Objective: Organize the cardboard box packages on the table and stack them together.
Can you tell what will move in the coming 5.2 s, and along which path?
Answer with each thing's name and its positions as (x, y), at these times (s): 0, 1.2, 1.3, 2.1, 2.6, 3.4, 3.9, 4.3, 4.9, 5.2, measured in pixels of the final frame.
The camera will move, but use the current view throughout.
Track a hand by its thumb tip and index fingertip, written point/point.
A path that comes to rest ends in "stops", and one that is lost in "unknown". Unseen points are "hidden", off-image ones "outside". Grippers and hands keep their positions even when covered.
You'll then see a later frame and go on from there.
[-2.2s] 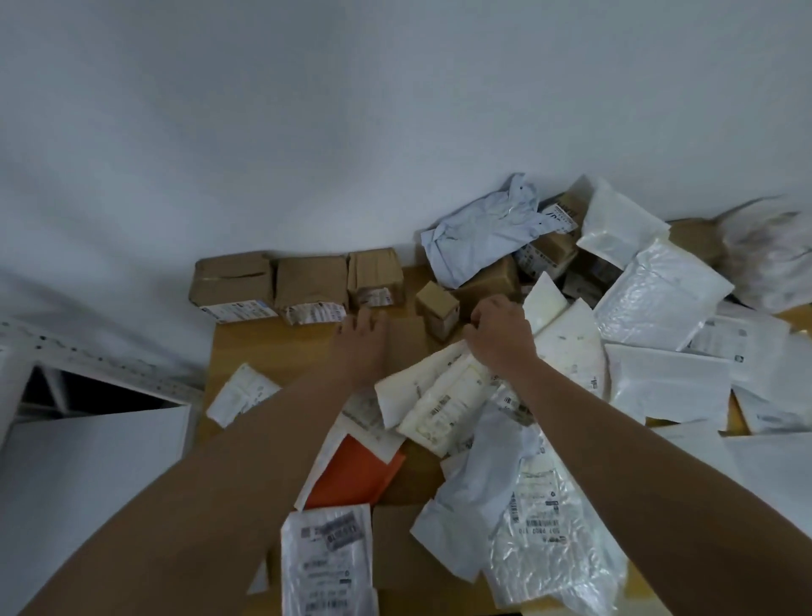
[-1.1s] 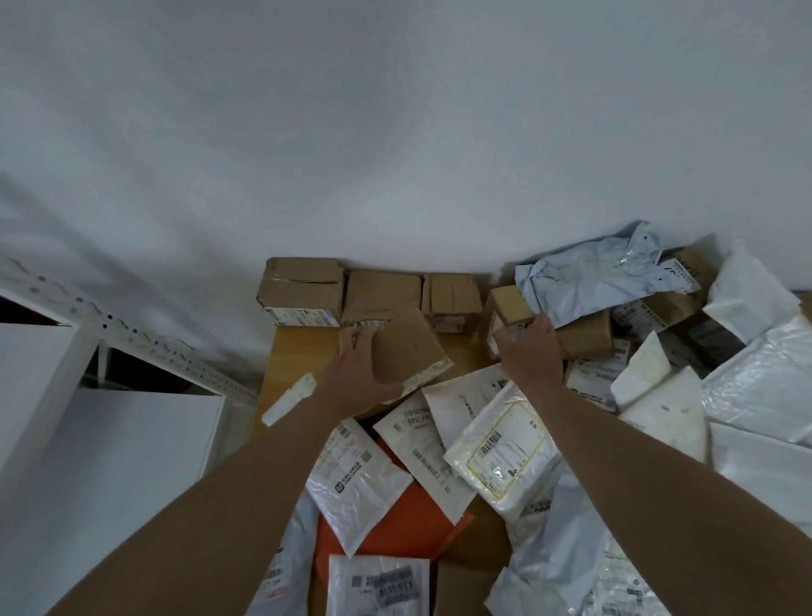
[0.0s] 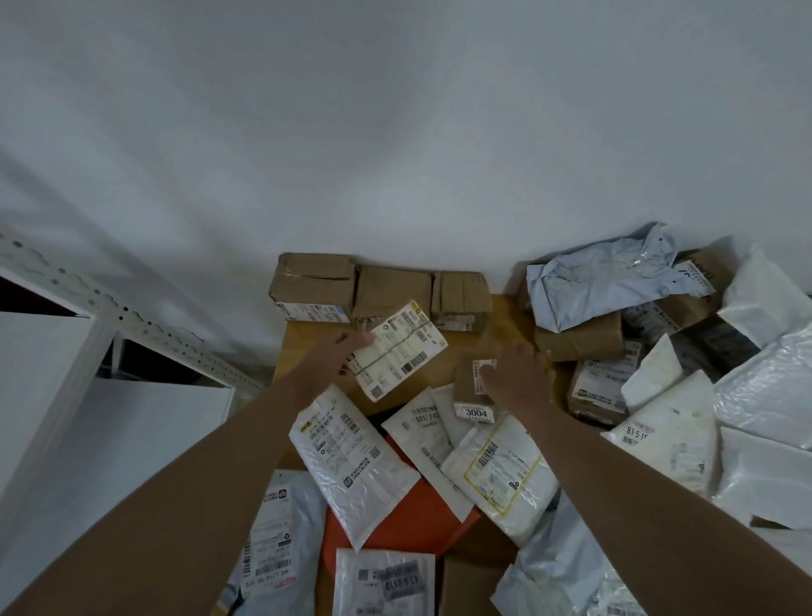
cardboard box with yellow-cornered label: (395, 351) (462, 348) (454, 374) (457, 352) (436, 311) (446, 332) (450, 335) (450, 325) (439, 328) (451, 332)
crumpled blue-grey poly mailer: (606, 277) (554, 335) (538, 390) (567, 461) stops
small cardboard box with red-striped label: hidden (559, 283) (559, 283) (541, 279) (506, 416) (488, 458) stops
worn taped cardboard box: (581, 340) (581, 340) (581, 340) (581, 340) (581, 340) (559, 303) (554, 303) (545, 312) (525, 302) (526, 297)
left hand: (376, 337)/(374, 344) (441, 348)/(441, 346) (447, 345)/(442, 358) (429, 332)/(437, 347) (401, 301)/(435, 312) (417, 322)/(441, 333) (419, 325)/(445, 338) (416, 316)/(438, 328) (405, 317)/(424, 327) (423, 319)/(436, 333)
right hand: (483, 361)/(499, 355) (576, 299)/(612, 280) (549, 350)/(560, 327) (524, 279)/(568, 262) (521, 347)/(530, 381) (580, 300)/(584, 291) (556, 318)/(594, 291) (570, 341)/(595, 304) (541, 319)/(543, 307) (536, 318)/(539, 313)

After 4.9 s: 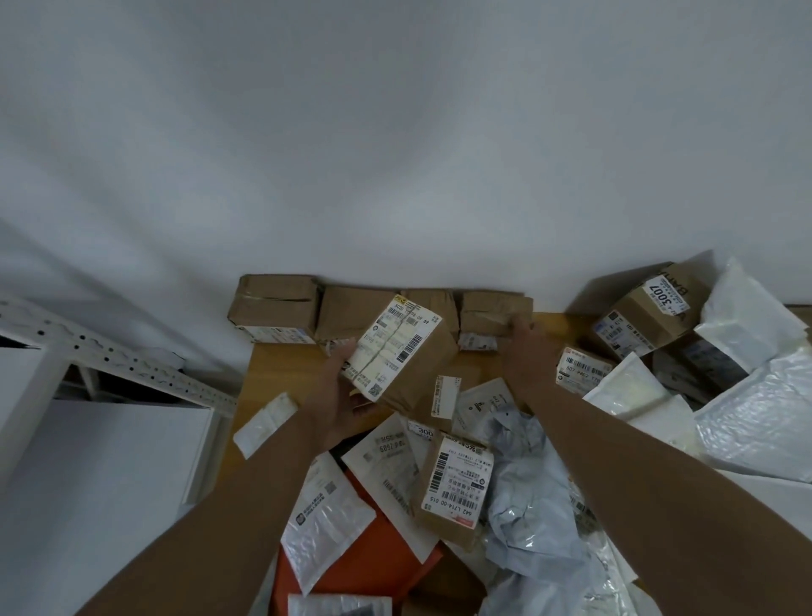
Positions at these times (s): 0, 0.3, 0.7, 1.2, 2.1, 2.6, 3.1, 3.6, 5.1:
cardboard box with yellow-cornered label: (400, 352) (410, 357) (382, 345) (251, 284) stops
INS BAHA cardboard box: (650, 314) (650, 314) (650, 314) (650, 314) (650, 314) (650, 314) (636, 307) (641, 270) (375, 292)
left hand: (358, 343)/(382, 352) (374, 346)/(394, 359) (367, 347)/(335, 298) (225, 313)/(213, 289) (219, 322)/(193, 295) (406, 343)/(404, 333) (566, 372)/(560, 368) (555, 297)/(532, 302) (331, 328)/(311, 307)
right hand: (510, 338)/(512, 325) (503, 338)/(508, 332) (405, 308)/(401, 333) (268, 291)/(282, 275) (261, 289)/(300, 281) (446, 333)/(479, 311) (627, 324)/(675, 279) (675, 272)/(730, 228) (400, 330)/(418, 272)

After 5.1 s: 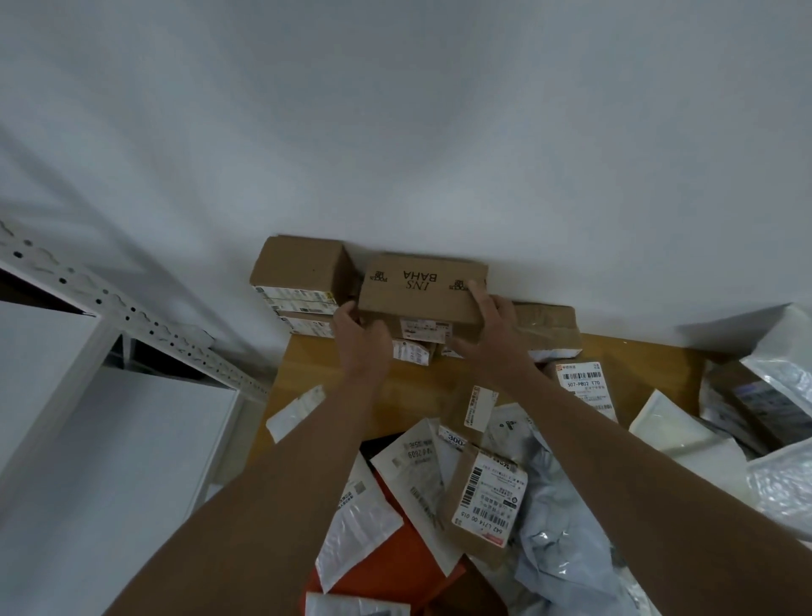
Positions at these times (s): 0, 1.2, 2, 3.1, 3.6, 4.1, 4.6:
tiny cardboard box marked 3004: (469, 411) (469, 411) (479, 400) (461, 388) (443, 401) (415, 393) (415, 393)
small cardboard box with red-striped label: (485, 500) (485, 500) (485, 500) (485, 500) (485, 500) (483, 491) (480, 462)
INS BAHA cardboard box: (422, 295) (402, 297) stops
PUCO cardboard box: (584, 390) (584, 390) (631, 371) (517, 307) (547, 407) (600, 397) (600, 397)
left hand: (379, 327)/(360, 303) (364, 336)/(355, 329) (501, 419)/(458, 385) (461, 396)/(429, 365) (431, 385)/(427, 395) (461, 481)/(451, 488) (442, 525)/(443, 515)
right hand: (447, 336)/(471, 280) (461, 341)/(486, 299) (601, 385)/(661, 366) (531, 324)/(556, 296) (581, 389)/(580, 398) (475, 471)/(498, 452) (487, 545)/(490, 520)

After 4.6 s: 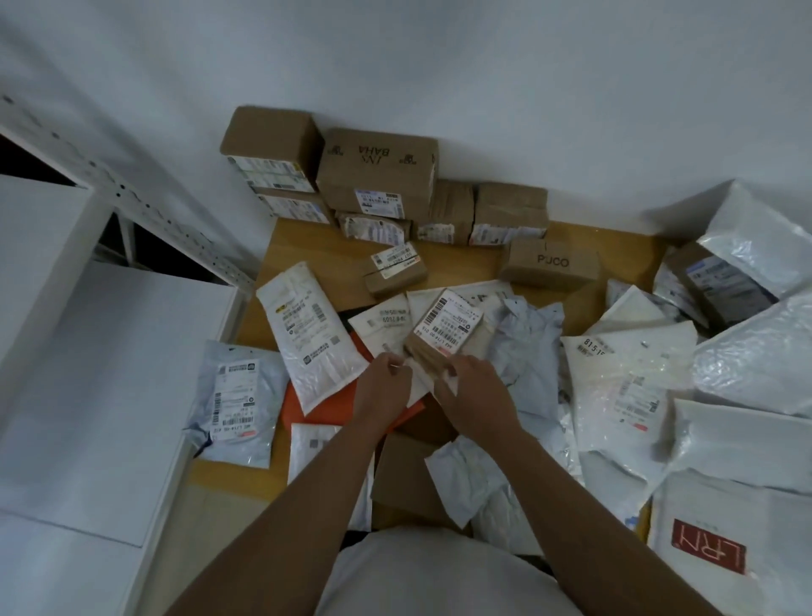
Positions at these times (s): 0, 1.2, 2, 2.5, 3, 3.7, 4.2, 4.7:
taped cardboard box with large label: (409, 478) (472, 360) (504, 248) (483, 181) (469, 180) stops
cream padded mailer with label: (628, 394) (628, 394) (628, 394) (628, 394) (628, 394) (628, 394) (625, 399) (631, 415)
left hand: (403, 366)/(406, 360) (438, 441)/(416, 376) (476, 234)/(486, 248) (444, 227)/(450, 234) (462, 208)/(461, 199) (526, 250)/(537, 252) (617, 367)/(613, 322) (673, 364)/(662, 314)
right hand: (438, 377)/(444, 362) (510, 397)/(474, 381) (509, 301)/(564, 230) (497, 213)/(535, 157) (485, 205)/(509, 192) (582, 290)/(589, 248) (625, 343)/(660, 324) (765, 359)/outside

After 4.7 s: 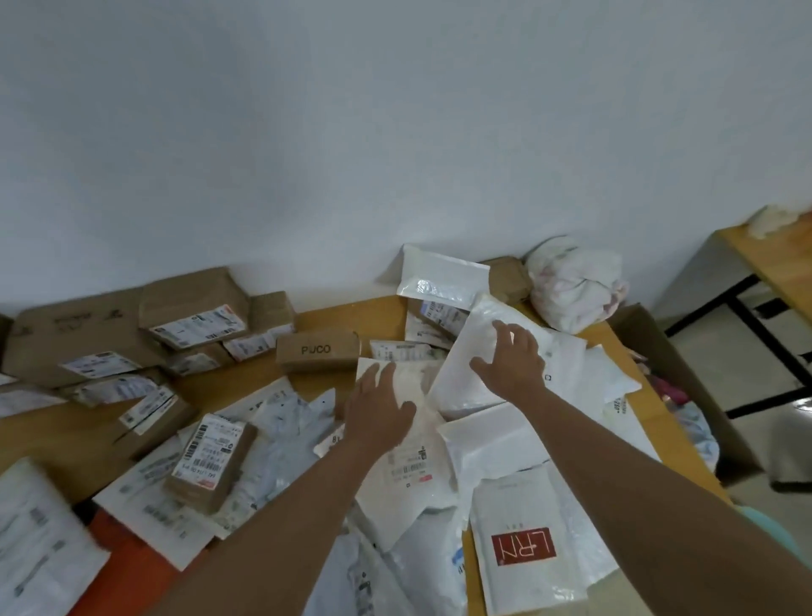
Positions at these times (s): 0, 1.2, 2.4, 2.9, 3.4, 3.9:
PUCO cardboard box: (317, 351) (317, 351) (323, 342) (333, 332) stops
creased flat cardboard box: (440, 316) (448, 294) (333, 293) (338, 284) (352, 278) (352, 278)
rounded cardboard box with top label: (506, 278) (506, 278) (506, 278) (506, 278) (488, 279) (467, 268)
small white padded mailer: (443, 277) (423, 350) (427, 316) stops
large white bubble mailer: (495, 358) (482, 411) stops
left hand: (407, 398)/(389, 359) (383, 357)/(372, 363) (343, 365)/(326, 337) (334, 335)/(316, 309) (391, 324)/(374, 299) (420, 310)/(398, 286)
right hand: (472, 362)/(498, 323) (456, 326)/(465, 277) (364, 321)/(355, 287) (370, 315)/(377, 293) (460, 294)/(492, 277) (455, 263)/(479, 258)

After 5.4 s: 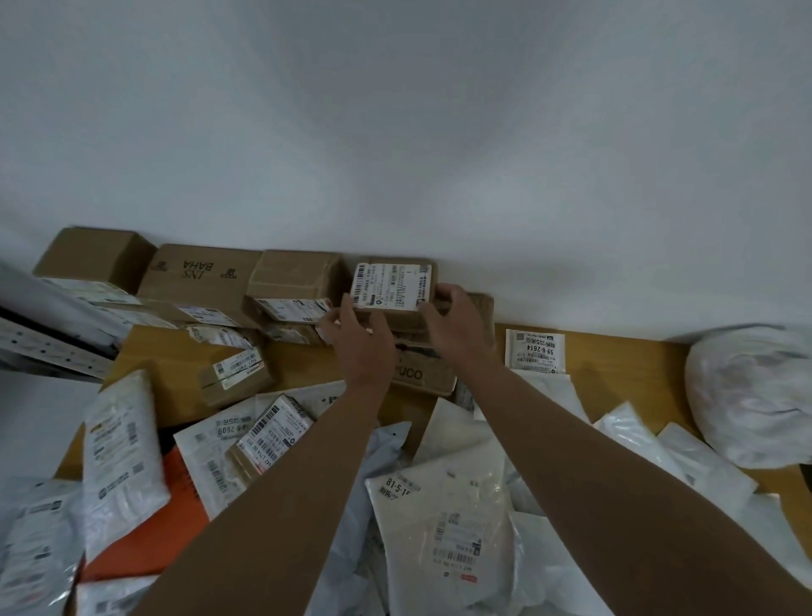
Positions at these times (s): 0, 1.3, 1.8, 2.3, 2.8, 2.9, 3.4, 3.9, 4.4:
small cardboard box with red-striped label: (272, 438) (272, 438) (272, 438) (272, 438) (272, 438) (272, 438) (288, 426) (282, 411) (142, 279)
PUCO cardboard box: (421, 370) (452, 366) (510, 332) (478, 307) stops
small white padded mailer: (546, 395) (546, 395) (546, 395) (546, 395) (506, 392) (511, 392) (529, 394) stops
left hand: (370, 311)/(344, 295) (390, 358)/(398, 347) (473, 355)/(464, 337) (444, 345)/(437, 333) (455, 361)/(460, 359) (449, 374)/(455, 375) (272, 448)/(277, 443) (214, 423)/(213, 422) (51, 276)/(47, 275)
right hand: (422, 302)/(434, 286) (487, 359)/(505, 337) (554, 352)/(563, 355) (514, 318)/(526, 321) (514, 379)/(530, 363) (506, 395)/(519, 382) (326, 459)/(333, 417) (258, 410)/(286, 393) (122, 313)/(150, 270)

